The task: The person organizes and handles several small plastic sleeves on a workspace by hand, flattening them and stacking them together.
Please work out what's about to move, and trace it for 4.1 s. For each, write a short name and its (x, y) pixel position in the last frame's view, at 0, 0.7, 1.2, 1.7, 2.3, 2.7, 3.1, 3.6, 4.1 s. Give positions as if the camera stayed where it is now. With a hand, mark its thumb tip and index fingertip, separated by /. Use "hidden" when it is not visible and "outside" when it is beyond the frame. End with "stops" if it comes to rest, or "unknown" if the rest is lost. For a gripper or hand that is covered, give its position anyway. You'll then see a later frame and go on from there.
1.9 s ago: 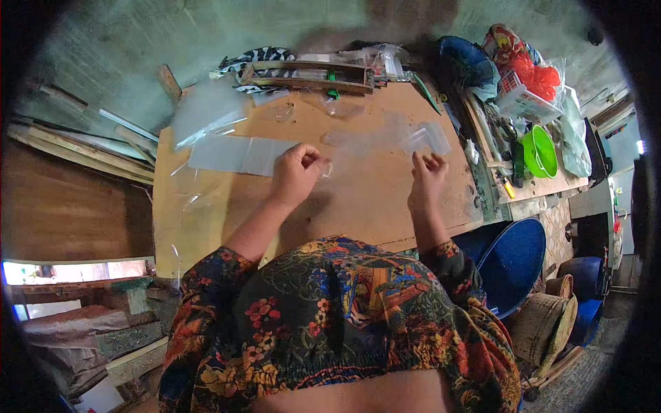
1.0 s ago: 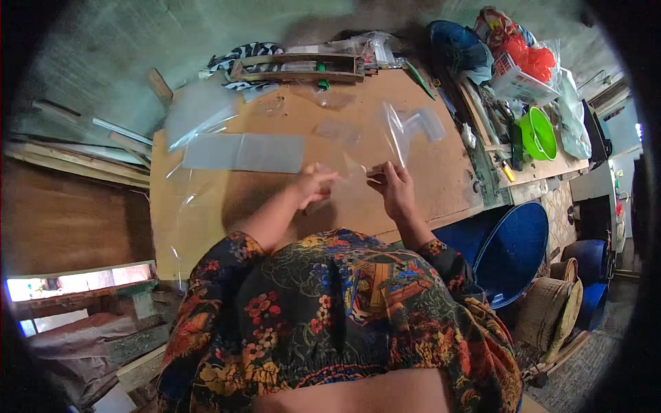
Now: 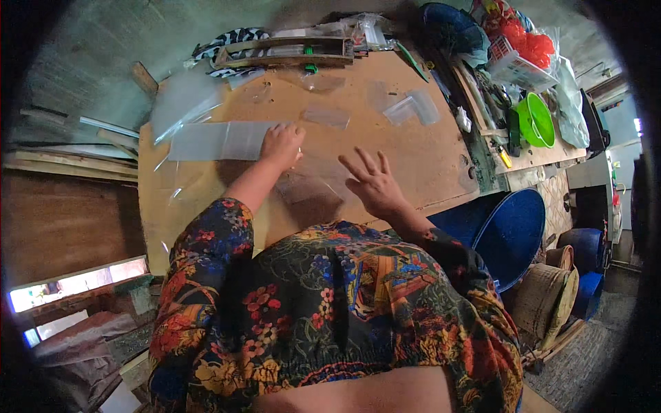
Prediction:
long clear plastic sleeve: (336, 181) (339, 187) (329, 185) (336, 187) (339, 189) (345, 192) (322, 180) (319, 178) (347, 189)
small clear plastic sleeve: (326, 117) (326, 117) (326, 117) (326, 117) (326, 117) (326, 117) (326, 117) (320, 117) (368, 115)
left hand: (303, 152)/(297, 136) (308, 197)/(309, 168) (277, 202)/(279, 172) (333, 196)/(329, 170) (327, 199)/(324, 176) (331, 200)/(333, 173) (328, 205)/(335, 170) (304, 162)/(299, 145) (332, 137)/(327, 133)
right hand: (358, 188)/(352, 183) (417, 146)/(419, 141) (355, 179)/(357, 162) (347, 159)/(352, 150) (388, 139)/(388, 131) (369, 180)/(363, 157) (374, 126)/(375, 124) (330, 126)/(330, 119) (374, 134)/(368, 127)

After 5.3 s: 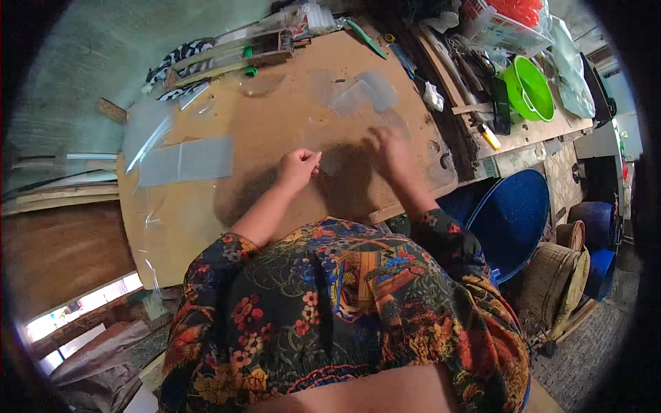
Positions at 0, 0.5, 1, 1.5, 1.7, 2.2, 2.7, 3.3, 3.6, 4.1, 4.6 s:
small dark smoldering stick: hidden hidden hidden (443, 162) (443, 162) (443, 162) (447, 159) (345, 170) (344, 170) (455, 152) (449, 153)
left hand: (319, 153)/(318, 160) (319, 165)/(321, 159) (327, 172)/(326, 163) (336, 182)/(332, 159) (335, 182)/(333, 160) (334, 183)/(333, 161) (335, 182)/(333, 161) (333, 179)/(335, 159) (333, 181)/(334, 159) (333, 183)/(331, 161) (352, 140)/(353, 126)
right hand: (366, 143)/(371, 127) (351, 160)/(340, 145) (361, 184)/(359, 168) (362, 191)/(361, 176) (363, 191)/(362, 176) (409, 166)/(418, 157) (450, 160)/(453, 162) (353, 176)/(352, 171) (353, 175)/(354, 170) (460, 156)/(455, 157) (451, 157)/(447, 157)

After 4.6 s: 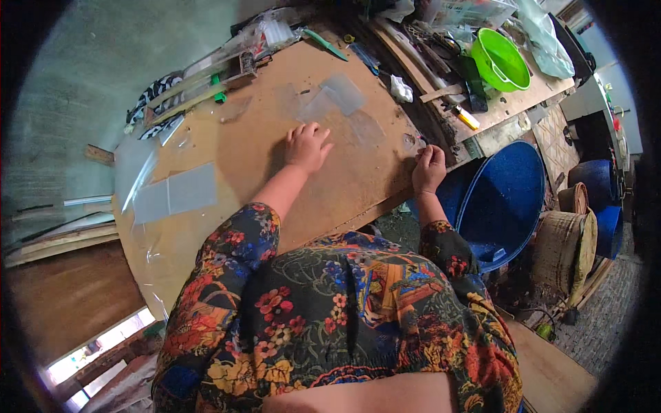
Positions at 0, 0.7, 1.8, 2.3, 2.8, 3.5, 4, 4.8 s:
long clear plastic sleeve: (318, 191) (318, 191) (318, 191) (247, 226) (235, 228) (235, 228) (235, 228) (241, 233)
small dark smoldering stick: (424, 142) (426, 142) (311, 173) (270, 215) (217, 230) (192, 232) (192, 233) (432, 177)
small clear plastic piece: (315, 107) (318, 102) (209, 243) (197, 236) (202, 231) (202, 231) (202, 231) hidden
left hand: (327, 147)/(326, 134) (319, 102)/(317, 99) (211, 239)/(209, 235) (209, 234)/(202, 221) (207, 236)/(206, 219) (203, 239)/(205, 221) (202, 239)/(205, 221) (209, 246)/(201, 227)
right hand: (429, 146)/(426, 146) (427, 146)/(424, 148) (337, 168)/(332, 169) (296, 208)/(295, 206) (245, 219)/(246, 217) (217, 223)/(217, 217) (217, 226)/(217, 222) (440, 179)/(438, 177)

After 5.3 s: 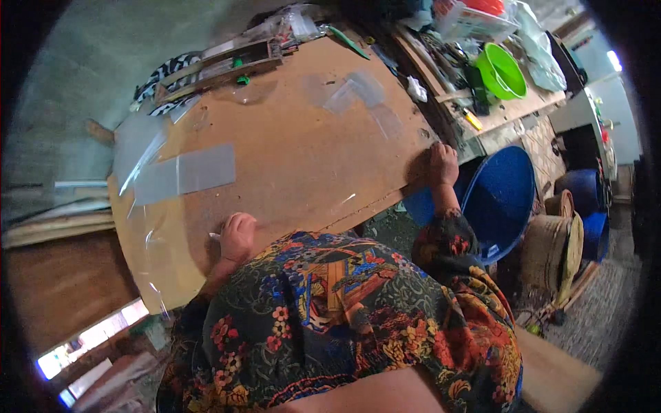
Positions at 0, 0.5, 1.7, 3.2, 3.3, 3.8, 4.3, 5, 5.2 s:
long clear plastic sleeve: (289, 206) (251, 204) (150, 251) (147, 245) stops
stack of long plastic sleeves: (181, 174) (181, 174) (194, 165) (254, 173) (240, 155) (181, 145) stops
long clear plastic sleeve: hidden hidden hidden (236, 140) (295, 112) (266, 154) (267, 157) (243, 188) (255, 187)
left hand: (253, 226)/(251, 218) (270, 217)/(254, 207) (181, 268)/(164, 255) (197, 181)/(216, 181) (169, 179)/(183, 178) (203, 144)/(212, 131) (258, 167)/(251, 176) (236, 159)/(236, 166) (234, 152)/(230, 153)
right hand: (436, 148)/(437, 147) (314, 184)/(302, 156) (201, 186)/(197, 176) (274, 128)/(278, 127) (326, 86)/(329, 87) (340, 109)/(333, 96) (333, 102)/(338, 94) (304, 183)/(298, 180) (313, 189)/(311, 186)

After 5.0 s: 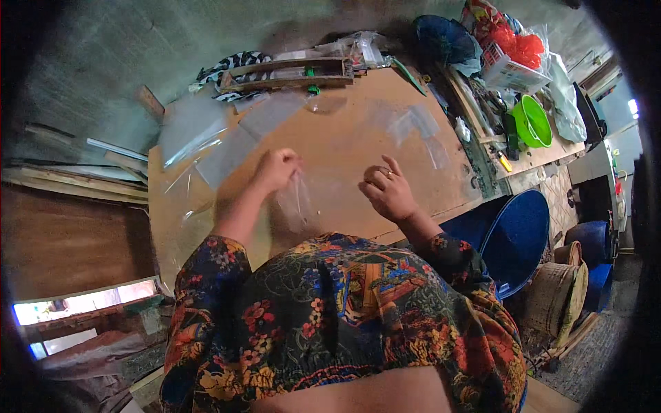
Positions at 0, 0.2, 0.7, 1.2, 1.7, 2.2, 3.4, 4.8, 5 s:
small clear plastic sleeve: (436, 153) (436, 153) (436, 153) (436, 153) (436, 153) (401, 164) (396, 178) (380, 172) (383, 165)
long clear plastic sleeve: (325, 181) (328, 184) (340, 182) (321, 180) (357, 183) (368, 186) stops
left hand: (305, 158)/(302, 165) (301, 152)/(294, 153) (309, 168)/(309, 155) (284, 173)/(286, 160) (310, 204)/(302, 175) (322, 197)/(319, 167) (376, 183)/(374, 181) (341, 163)/(342, 168) (316, 167)/(311, 163)
right hand: (368, 192)/(363, 188) (369, 201)/(367, 198) (347, 213)/(337, 203) (334, 197)/(339, 163) (385, 172)/(395, 153) (410, 188)/(405, 176) (400, 195)/(400, 180) (391, 181)/(392, 189) (393, 179)/(386, 184)

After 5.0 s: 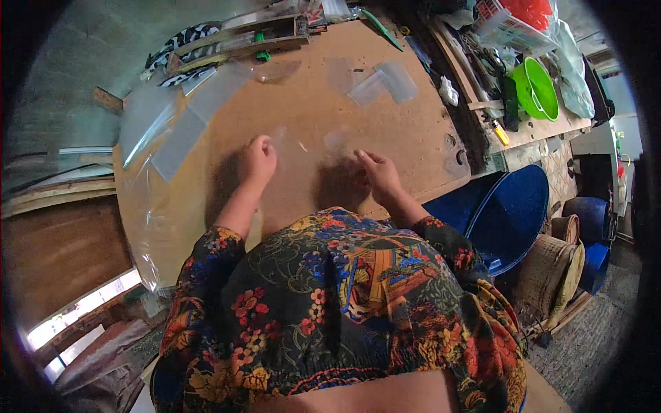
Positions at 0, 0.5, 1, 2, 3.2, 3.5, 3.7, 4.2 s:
small dark smoldering stick: (460, 157) (460, 157) (460, 157) (460, 157) (354, 150) (357, 148) (405, 132) (435, 142)
left hand: (273, 143)/(268, 139) (338, 185)/(335, 170) (339, 163)/(337, 146) (338, 165)/(338, 143) (335, 166)/(339, 142) (336, 166)/(339, 142) (337, 164)/(338, 141) (343, 172)/(341, 152)
right hand: (359, 153)/(354, 158) (364, 158)/(352, 151) (363, 170)/(366, 150) (435, 158)/(445, 150) (360, 155)/(361, 150) (367, 151)/(367, 146) (410, 137)/(405, 138) (440, 146)/(435, 148)

